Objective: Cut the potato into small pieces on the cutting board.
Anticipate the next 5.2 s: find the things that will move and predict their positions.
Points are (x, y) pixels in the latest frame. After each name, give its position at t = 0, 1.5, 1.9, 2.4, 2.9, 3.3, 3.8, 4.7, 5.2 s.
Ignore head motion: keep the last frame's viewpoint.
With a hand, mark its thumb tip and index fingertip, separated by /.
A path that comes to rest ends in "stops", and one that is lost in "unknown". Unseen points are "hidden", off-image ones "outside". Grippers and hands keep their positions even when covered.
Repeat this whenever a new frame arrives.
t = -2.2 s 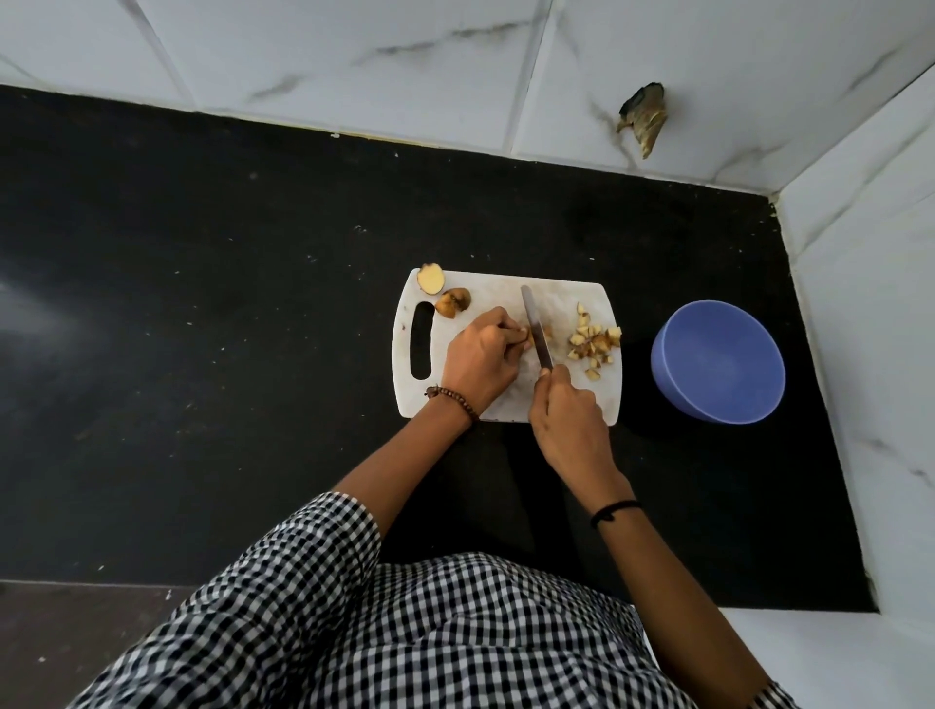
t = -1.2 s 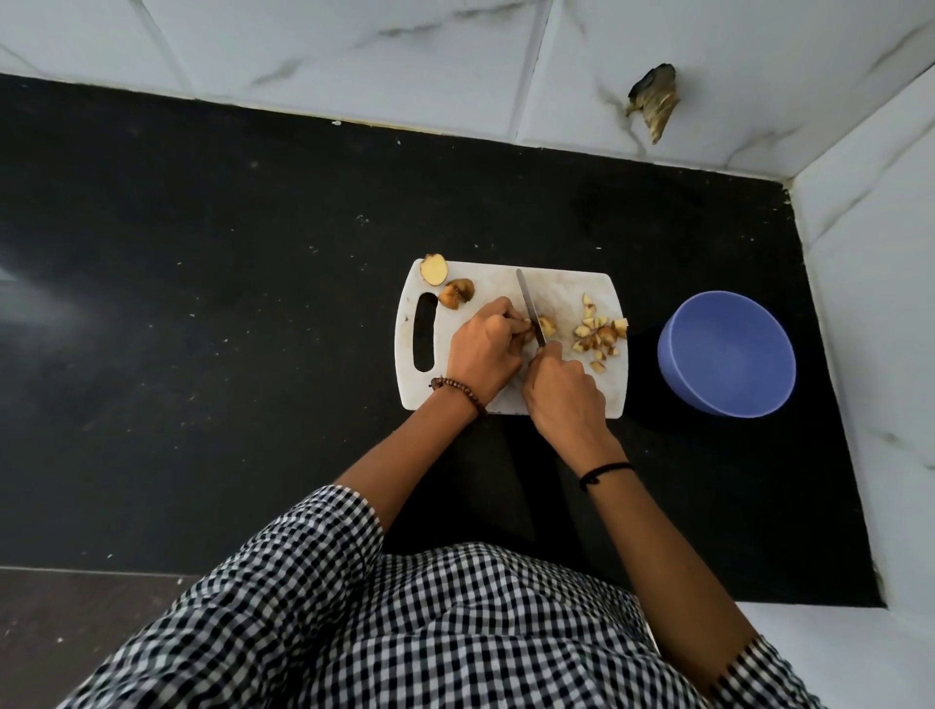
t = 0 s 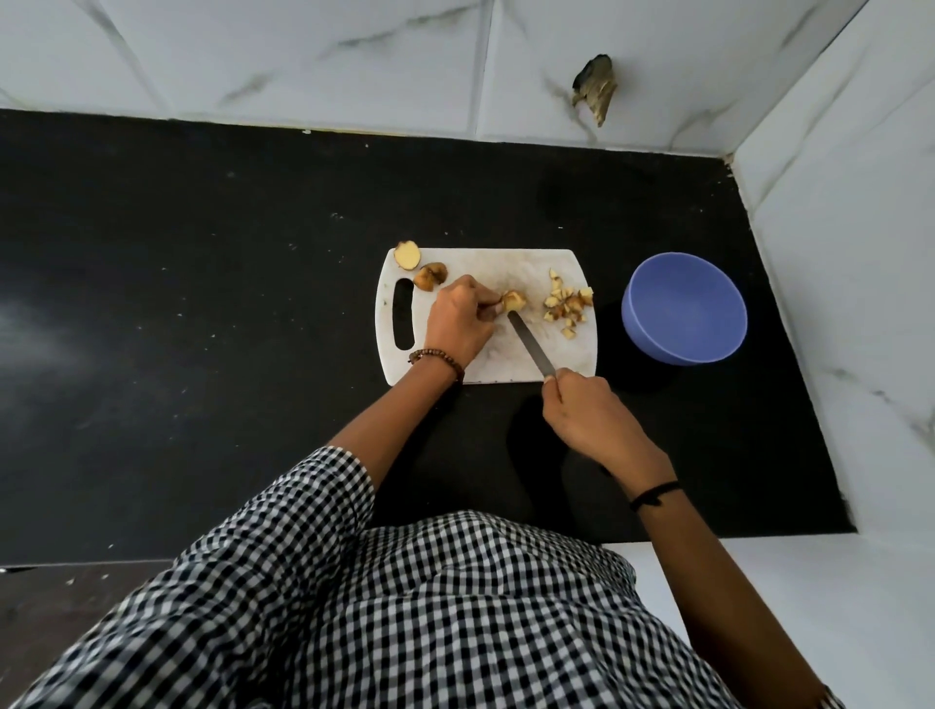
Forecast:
kitchen knife with black handle: (541, 360) (541, 250) (544, 252) (540, 250) (555, 263) (555, 252) (501, 254) (433, 235) (444, 236)
small brown-skinned potato chunk: (508, 303) (513, 302) (520, 301) (533, 305) (536, 302) (547, 301) hidden hidden hidden
left hand: (495, 306)/(498, 299) (502, 306)/(507, 287) (487, 307)/(500, 282) (507, 315)/(515, 283) (516, 311)/(524, 291) (523, 305)/(532, 281) (479, 299)/(488, 280) (427, 289)/(410, 280) (435, 281)/(418, 286)
right hand: (545, 379)/(551, 404) (516, 304)/(535, 284) (525, 309)/(541, 285) (529, 311)/(541, 290) (543, 317)/(557, 294) (539, 304)/(550, 287) (491, 305)/(501, 290) (438, 277)/(442, 248) (446, 282)/(449, 266)

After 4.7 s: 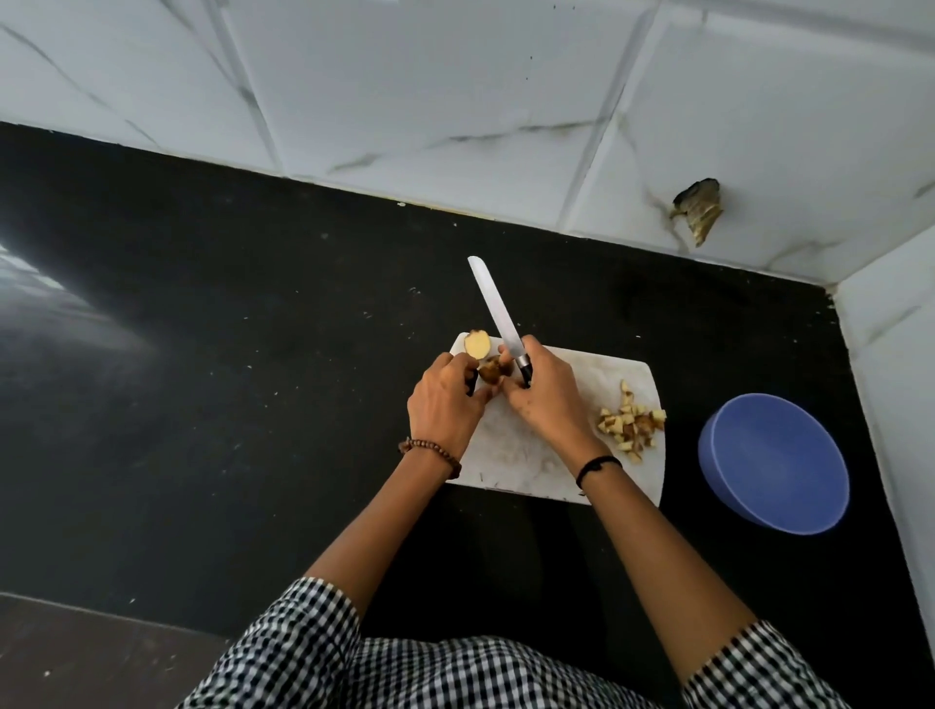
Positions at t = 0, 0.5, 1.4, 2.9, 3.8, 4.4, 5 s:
kitchen knife with black handle: (507, 330) (518, 335) (605, 389) (583, 427) (585, 429) (574, 413) (575, 435)
brown-skinned potato wedge: (488, 371) (492, 370) (560, 416) stops
left hand: (491, 384)/(476, 370) (501, 379)/(483, 380) (560, 432)/(557, 400) (559, 415)/(560, 403) (560, 413)/(565, 409) stops
right hand: (504, 374)/(513, 343) (512, 381)/(518, 365) (579, 416)/(589, 412) (584, 455)/(585, 435) (585, 456)/(598, 421) (570, 455)/(590, 411) (576, 479)/(591, 434)

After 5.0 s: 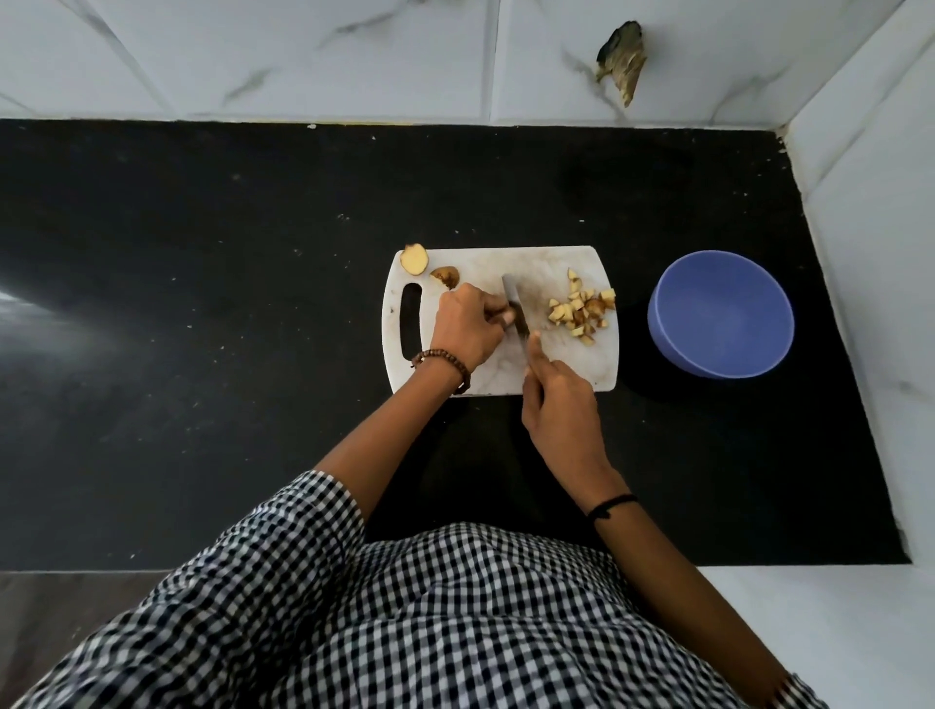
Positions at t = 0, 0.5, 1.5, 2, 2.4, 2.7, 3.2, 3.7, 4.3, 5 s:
kitchen knife with black handle: (523, 329) (538, 367) (524, 330) (517, 322) (507, 302) (516, 331) (533, 371) (557, 338) (522, 289) (534, 288)
left hand: (506, 313)/(512, 313) (507, 313)/(508, 307) (502, 318)/(501, 308) (502, 318)/(503, 309) (502, 319)/(501, 307) (500, 317)/(500, 307) (505, 316)/(500, 308) (485, 312)/(503, 290) (490, 313)/(512, 302) (506, 326)/(511, 307)
right hand: (530, 371)/(539, 325) (549, 400)/(553, 357) (527, 358)/(532, 314) (522, 362)/(528, 317) (511, 340)/(521, 293) (521, 371)/(527, 325) (548, 412)/(547, 365) (544, 368)/(562, 382) (508, 322)/(516, 325) (529, 318)/(533, 312)

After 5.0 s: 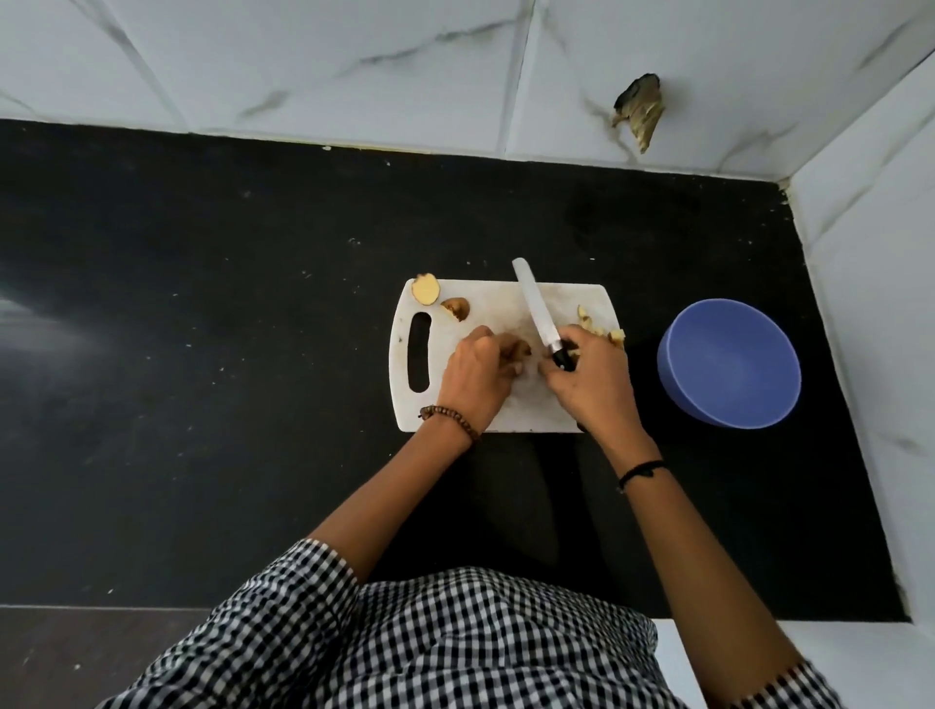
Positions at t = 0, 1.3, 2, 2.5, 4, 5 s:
kitchen knife with black handle: (546, 326) (534, 356) (527, 344) (522, 332) (535, 376) (526, 363)
right hand: (540, 356)/(544, 350) (535, 386)/(544, 348) (530, 386)/(544, 342) (523, 367)/(537, 321) (542, 403)/(545, 362) (529, 414)/(540, 366)

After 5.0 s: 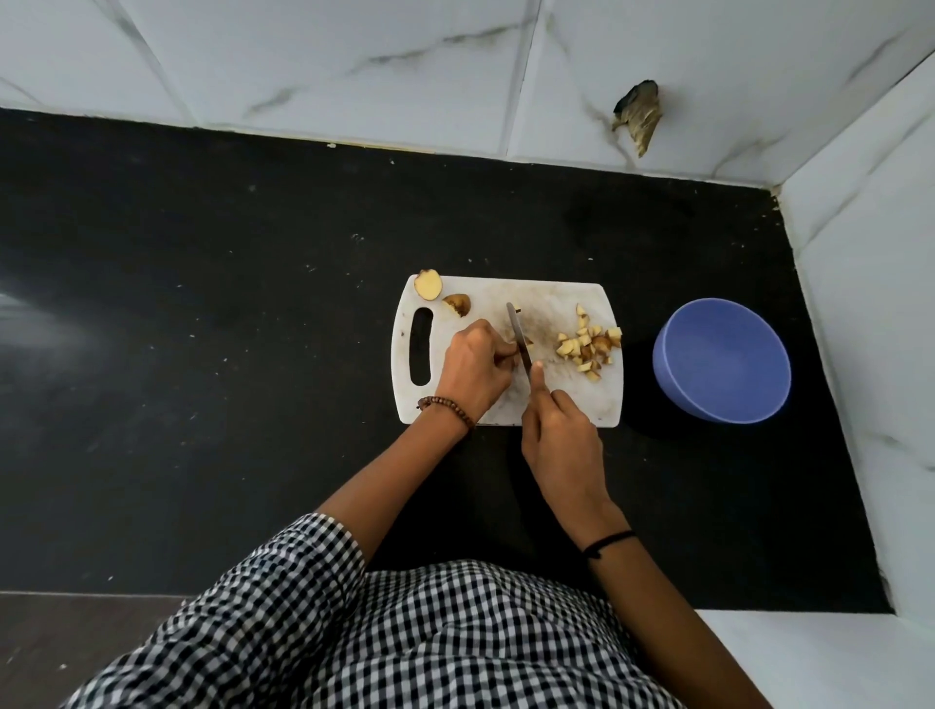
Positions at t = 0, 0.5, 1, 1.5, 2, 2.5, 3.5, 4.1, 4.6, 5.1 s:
kitchen knife with black handle: (526, 358) (523, 353) (535, 386) (538, 386) (536, 378) (558, 367) (563, 375) (528, 324) (540, 331) (536, 354)
brown-skinned potato wedge: (517, 349) (518, 351) (518, 345) (524, 346) (536, 332) (563, 330) hidden hidden hidden hidden
brown-skinned potato wedge: (457, 303) (457, 303) (457, 303) (457, 303) (457, 303) (457, 303) (457, 303) (478, 308) (496, 313) (503, 341)
left hand: (508, 355)/(514, 350) (510, 357)/(511, 350) (509, 354)/(511, 344) (498, 345)/(499, 333) (486, 328)/(492, 306) (495, 341)/(509, 284) (527, 346)/(539, 307) (458, 324)/(473, 285) (472, 334)/(493, 315) (504, 354)/(501, 329)
right hand: (529, 408)/(540, 361) (529, 389)/(536, 347) (545, 429)/(550, 384) (541, 412)/(549, 380) (538, 403)/(539, 402) (555, 400)/(555, 394) (562, 407)/(559, 403) (522, 345)/(524, 358) (535, 356)/(535, 368) (530, 380)/(531, 382)

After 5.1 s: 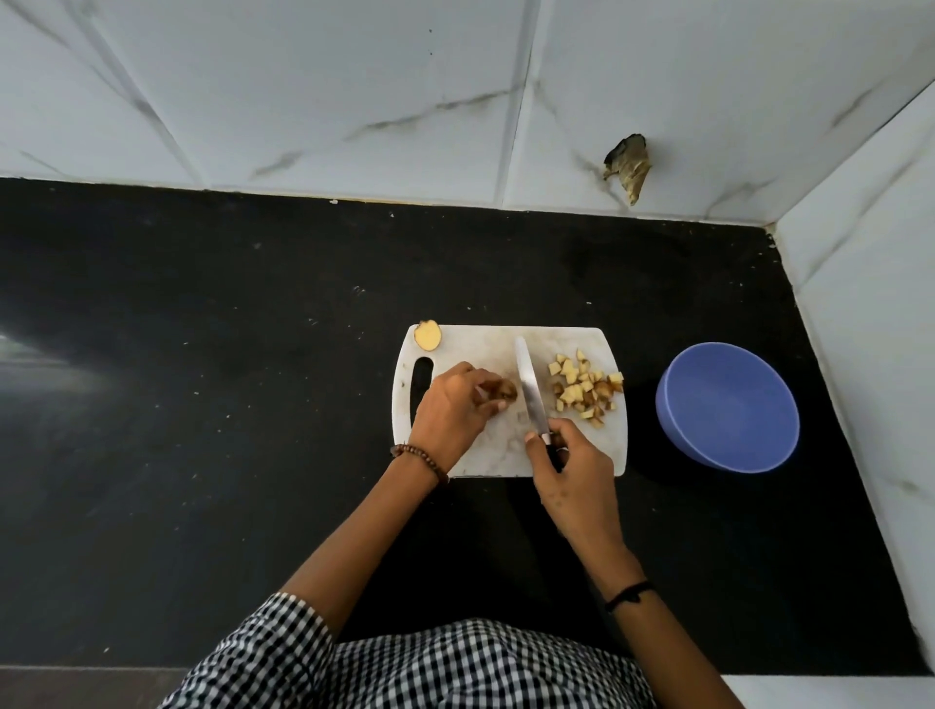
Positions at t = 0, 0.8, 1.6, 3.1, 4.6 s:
kitchen knife with black handle: (536, 405) (517, 404) (513, 399) (532, 440) (521, 359)
right hand: (531, 432)/(532, 432) (520, 429)/(517, 411) (513, 457)/(526, 404) (544, 465)/(541, 422) (511, 403)/(528, 386)

